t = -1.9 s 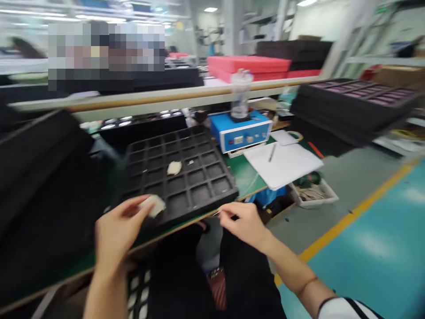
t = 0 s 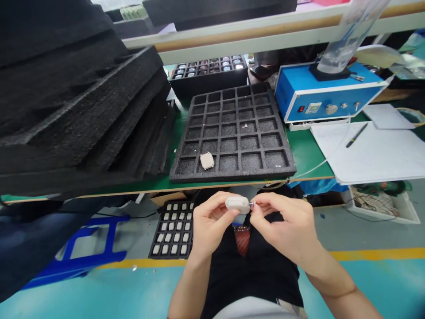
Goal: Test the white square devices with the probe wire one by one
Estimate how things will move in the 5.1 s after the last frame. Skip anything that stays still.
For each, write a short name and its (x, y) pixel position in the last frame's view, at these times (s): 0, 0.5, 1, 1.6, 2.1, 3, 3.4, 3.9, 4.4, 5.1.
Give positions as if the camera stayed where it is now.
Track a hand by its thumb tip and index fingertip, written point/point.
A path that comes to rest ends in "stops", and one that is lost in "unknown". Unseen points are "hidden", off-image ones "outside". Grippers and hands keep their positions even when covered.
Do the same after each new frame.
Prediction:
white square device: (238, 205) (240, 214) (237, 185) (242, 137) stops
thin translucent probe wire: (320, 165) (320, 165) (323, 163) (322, 151) (302, 129) (298, 130) (298, 131) (300, 133) stops
left hand: (239, 209)/(240, 200) (241, 216)/(245, 215) (239, 183)/(244, 179) (237, 135)/(241, 129) (241, 137)/(240, 129) (245, 139)/(245, 128) stops
right hand: (258, 207)/(253, 208) (248, 218)/(257, 212) (298, 182)/(307, 181) (284, 164)/(273, 173) (257, 125)/(257, 125) (255, 132)/(257, 134) (254, 132)/(257, 134) (258, 133)/(257, 132) stops

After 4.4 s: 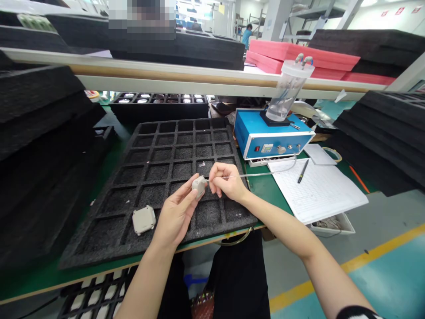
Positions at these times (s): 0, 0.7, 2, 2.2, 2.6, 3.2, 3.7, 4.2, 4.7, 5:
thin translucent probe wire: (260, 175) (260, 174) (259, 174) (259, 174) (259, 174) (260, 174) (260, 174) (259, 174) (260, 175) (254, 167)
left hand: (200, 188)/(198, 174) (199, 188)/(198, 175) (198, 189)/(197, 175) (198, 189)/(197, 176) (199, 188)/(198, 175) (198, 189)/(197, 175) (198, 189)/(197, 175) (198, 189)/(197, 176) (197, 189)/(198, 176) (190, 186)/(197, 182)
right hand: (213, 182)/(212, 181) (214, 183)/(212, 181) (213, 182)/(212, 181) (213, 182)/(211, 181) (214, 182)/(212, 180) (214, 182)/(212, 181) (213, 182)/(211, 181) (213, 182)/(212, 181) (213, 181)/(212, 180) (217, 155)/(211, 162)

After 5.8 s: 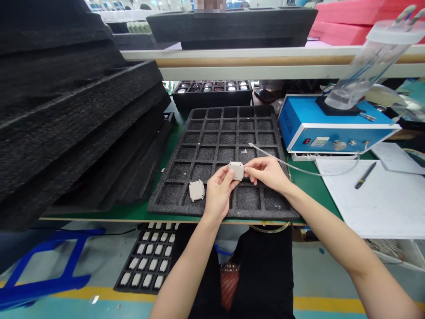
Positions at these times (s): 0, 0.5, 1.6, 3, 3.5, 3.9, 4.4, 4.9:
white square device: (236, 170) (237, 171) (203, 152) stops
white square device: (197, 191) (197, 191) (197, 191) (233, 176) stops
thin translucent probe wire: (307, 172) (307, 172) (307, 172) (307, 172) (307, 172) (307, 172) (307, 172) (322, 168)
left hand: (235, 169)/(236, 165) (236, 170)/(236, 166) (193, 169)/(188, 172) (237, 176)/(236, 172) (237, 178)/(237, 173) (237, 178)/(237, 173) (240, 179)/(240, 174) (240, 175)/(238, 171)
right hand: (243, 170)/(242, 172) (244, 173)/(242, 174) (247, 173)/(246, 173) (247, 175)/(245, 176) (243, 173)/(243, 176) (242, 175)/(243, 176) (242, 176)/(244, 172) (281, 146)/(279, 144)

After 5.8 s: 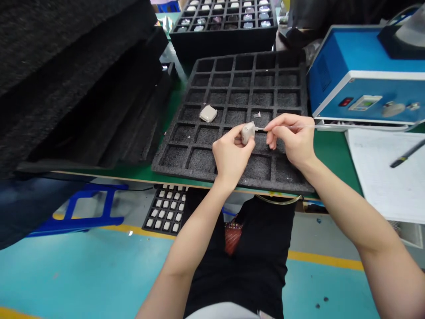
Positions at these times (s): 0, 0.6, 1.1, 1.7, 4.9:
thin translucent probe wire: (329, 128) (329, 125) (356, 122) (355, 123) hidden
left hand: (252, 138)/(252, 126) (252, 138)/(253, 126) (253, 136)/(249, 125) (253, 137)/(250, 125) (184, 223)/(183, 223)

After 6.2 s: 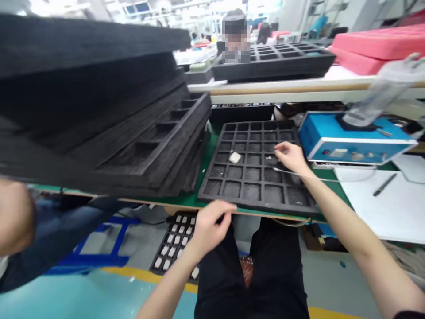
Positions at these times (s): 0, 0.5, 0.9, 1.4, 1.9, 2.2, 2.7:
white square device: (234, 158) (240, 154) (265, 147) stops
left hand: (228, 209)/(236, 208) (242, 152)/(237, 152) (269, 147)/(265, 147) (269, 150)/(266, 148) stops
right hand: (275, 153)/(274, 150) (268, 158)/(267, 159) (272, 147)/(272, 150) stops

